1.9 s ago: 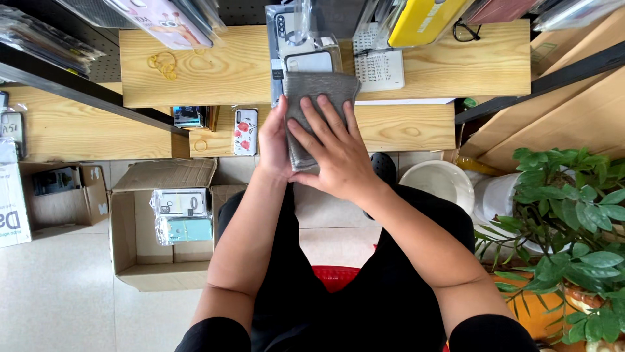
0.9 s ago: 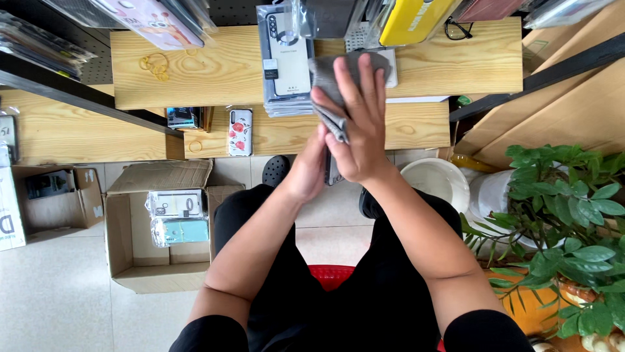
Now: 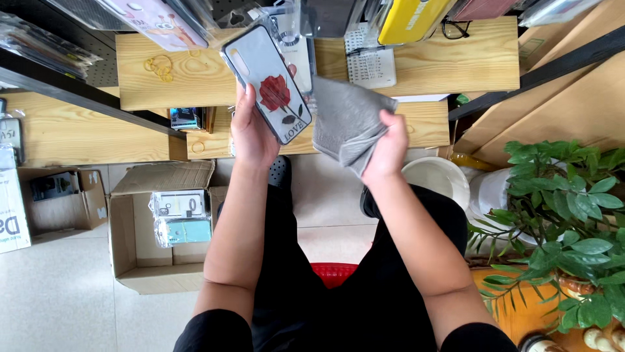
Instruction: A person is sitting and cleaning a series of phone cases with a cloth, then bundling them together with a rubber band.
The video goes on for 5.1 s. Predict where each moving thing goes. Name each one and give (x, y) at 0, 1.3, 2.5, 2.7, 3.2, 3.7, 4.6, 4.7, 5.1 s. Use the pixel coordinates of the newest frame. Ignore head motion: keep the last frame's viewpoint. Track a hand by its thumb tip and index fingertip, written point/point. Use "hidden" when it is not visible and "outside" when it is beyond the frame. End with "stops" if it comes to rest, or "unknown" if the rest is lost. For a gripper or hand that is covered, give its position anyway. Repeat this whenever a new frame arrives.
grey cleaning cloth: (350, 122) (328, 129) (325, 143) (331, 140) (377, 118) (367, 114) (361, 98) (366, 102) (386, 105)
red rose LOVE phone case in plastic sleeve: (269, 86) (273, 95) (279, 98) (300, 106) (345, 133) (295, 104) (337, 153) (347, 157) (323, 126)
left hand: (254, 85)/(247, 56) (270, 100)/(259, 76) (275, 102)/(268, 79) (295, 109)/(282, 84) (342, 134)/(345, 105) (283, 100)/(286, 82) (332, 127)/(350, 106) (351, 139)/(360, 112) (320, 120)/(328, 96)
right hand: (372, 120)/(368, 105) (327, 145)/(324, 151) (322, 162)/(318, 131) (326, 147)/(322, 118) (379, 105)/(381, 74) (393, 101)/(382, 100) (341, 133)/(342, 95) (358, 123)/(360, 84) (408, 99)/(393, 84)

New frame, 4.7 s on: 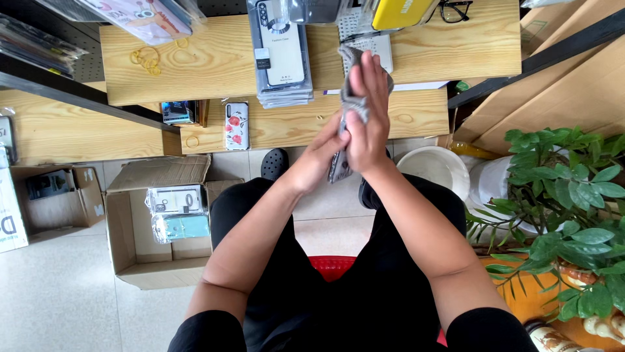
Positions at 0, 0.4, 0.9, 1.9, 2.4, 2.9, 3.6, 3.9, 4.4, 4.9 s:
grey cleaning cloth: (357, 88) (379, 90) (308, 131) (320, 132) (345, 106) (331, 110) (342, 107) (353, 96) (330, 109) (335, 117)
red rose LOVE phone case in plastic sleeve: (340, 147) (314, 115) (300, 98) (313, 103) (317, 142) (319, 161) (316, 155) (322, 151) (317, 168) (317, 172)
left hand: (343, 128)/(353, 99) (310, 108)/(318, 82) (298, 102)/(291, 74) (283, 107)/(328, 90) (326, 129)/(328, 104) (324, 137)/(333, 124) (324, 146)/(337, 135) (327, 146)/(339, 103) (327, 144)/(335, 116) (325, 147)/(333, 126)
right hand: (350, 111)/(351, 68) (402, 83)/(386, 68) (313, 166)/(302, 138) (303, 179)/(292, 142) (349, 133)/(335, 95) (331, 140)/(319, 112) (320, 137)/(310, 108) (367, 94)/(353, 105) (316, 153)/(298, 124) (314, 153)/(296, 128)

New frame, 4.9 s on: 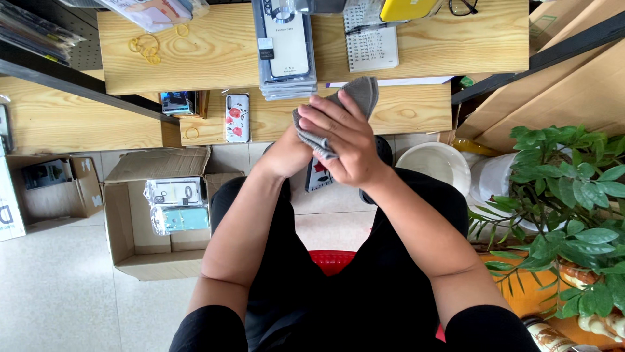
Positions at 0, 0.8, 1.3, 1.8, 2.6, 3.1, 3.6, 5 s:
grey cleaning cloth: (339, 110) (348, 120) (346, 113) (317, 118) (392, 78) (374, 91) (315, 119) (344, 84)
red rose LOVE phone case in plastic sleeve: (318, 166) (295, 113) (310, 110) (308, 88) (331, 117) (327, 118) (274, 81) (325, 134)
left hand: (327, 141)/(336, 119) (286, 86)/(264, 65) (292, 78)/(316, 78) (268, 90)/(309, 69) (319, 128)/(327, 80) (312, 128)/(312, 80) (264, 96)/(258, 59) (326, 105)/(327, 69)
right hand: (317, 147)/(299, 121) (364, 92)/(343, 90) (371, 88)/(342, 67) (290, 169)/(279, 133) (422, 71)/(409, 42) (378, 82)/(373, 58) (320, 155)/(308, 122) (329, 117)/(328, 72)

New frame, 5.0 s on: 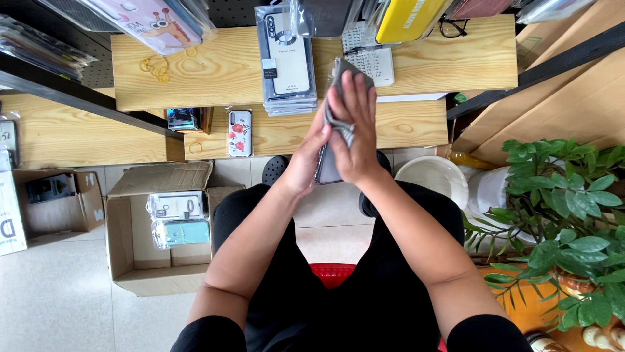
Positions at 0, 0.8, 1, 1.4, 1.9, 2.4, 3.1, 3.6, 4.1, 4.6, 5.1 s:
grey cleaning cloth: (345, 100) (316, 131) (331, 115) (363, 110) (297, 152) (305, 149) (315, 138) (357, 121) (347, 105) (342, 123) (370, 111)
red rose LOVE phone case in plastic sleeve: (327, 147) (314, 102) (320, 135) (329, 129) (282, 109) (256, 104) (303, 104) (326, 140) (327, 145) (329, 143) (330, 141)
left hand: (328, 119)/(329, 86) (275, 102)/(298, 73) (300, 112)/(320, 87) (326, 129)/(328, 84) (264, 101)/(260, 75) (232, 95)/(249, 69) (271, 107)/(289, 78) (326, 132)/(318, 97) (328, 143)/(343, 123) (328, 147)/(345, 125) (322, 147)/(343, 100)
right hand: (331, 131)/(330, 89) (308, 165)/(294, 137) (324, 140)/(315, 109) (368, 115)/(358, 84) (291, 188)/(276, 163) (312, 168)/(293, 154) (300, 182)/(290, 140) (376, 131)/(364, 92) (341, 137)/(333, 100) (316, 164)/(304, 131) (391, 101)/(374, 109)

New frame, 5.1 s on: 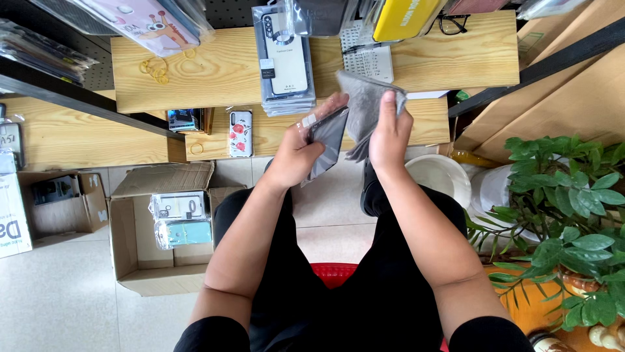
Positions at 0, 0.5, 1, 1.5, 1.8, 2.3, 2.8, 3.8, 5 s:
grey cleaning cloth: (367, 110) (336, 116) (334, 122) (358, 110) (334, 107) (319, 141) (348, 125) (353, 124) (365, 100)
red rose LOVE phone case in plastic sleeve: (327, 140) (320, 170) (308, 180) (318, 141) (312, 138) (259, 104) (322, 137) (302, 89) (284, 86)
left hand: (319, 146)/(339, 99) (321, 152)/(336, 121) (320, 148)/(335, 114) (317, 129)/(308, 75) (306, 113)/(295, 71) (233, 90)/(210, 55) (327, 120)/(327, 88) (300, 97)/(296, 83) (271, 96)/(281, 89)
right hand: (388, 99)/(372, 107) (324, 153)/(308, 122) (309, 166)/(295, 132) (375, 104)/(352, 109) (334, 125)/(330, 95) (321, 137)/(314, 119) (342, 106)/(336, 121) (355, 108)/(340, 111) (363, 113)/(351, 95)

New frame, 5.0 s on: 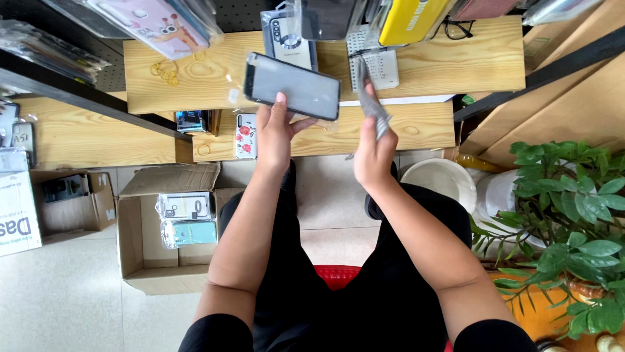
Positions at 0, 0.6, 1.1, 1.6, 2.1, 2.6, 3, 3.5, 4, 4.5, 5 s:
grey cleaning cloth: (371, 103) (328, 133) (341, 120) (385, 94) (385, 102) (376, 107) (352, 125) (342, 125) (344, 128) (333, 121) (351, 130)
red rose LOVE phone case in plastic sleeve: (291, 88) (318, 91) (328, 99) (362, 143) (287, 99) (287, 58) stops
white phone case with small red-pink pattern: (246, 136) (246, 136) (246, 136) (246, 136) (246, 136) (246, 136) (246, 136) (246, 136) (234, 132) (244, 137) (223, 190)
left hand: (278, 98)/(289, 91) (296, 98)/(311, 78) (310, 107)/(338, 98) (363, 140)/(363, 108) (277, 112)/(273, 83) (298, 93)/(278, 53) (333, 114)/(326, 103) (310, 101)/(308, 108) (255, 149)/(250, 148) (258, 158)/(234, 147) (229, 200)/(223, 197)
right hand: (369, 115)/(358, 97) (331, 152)/(310, 123) (323, 159)/(314, 117) (401, 106)/(395, 66) (420, 89)/(401, 69) (414, 89)/(388, 74) (380, 88)/(353, 87) (363, 128)/(352, 108) (355, 112)/(354, 108) (334, 106)/(338, 109) (346, 113)/(349, 118)

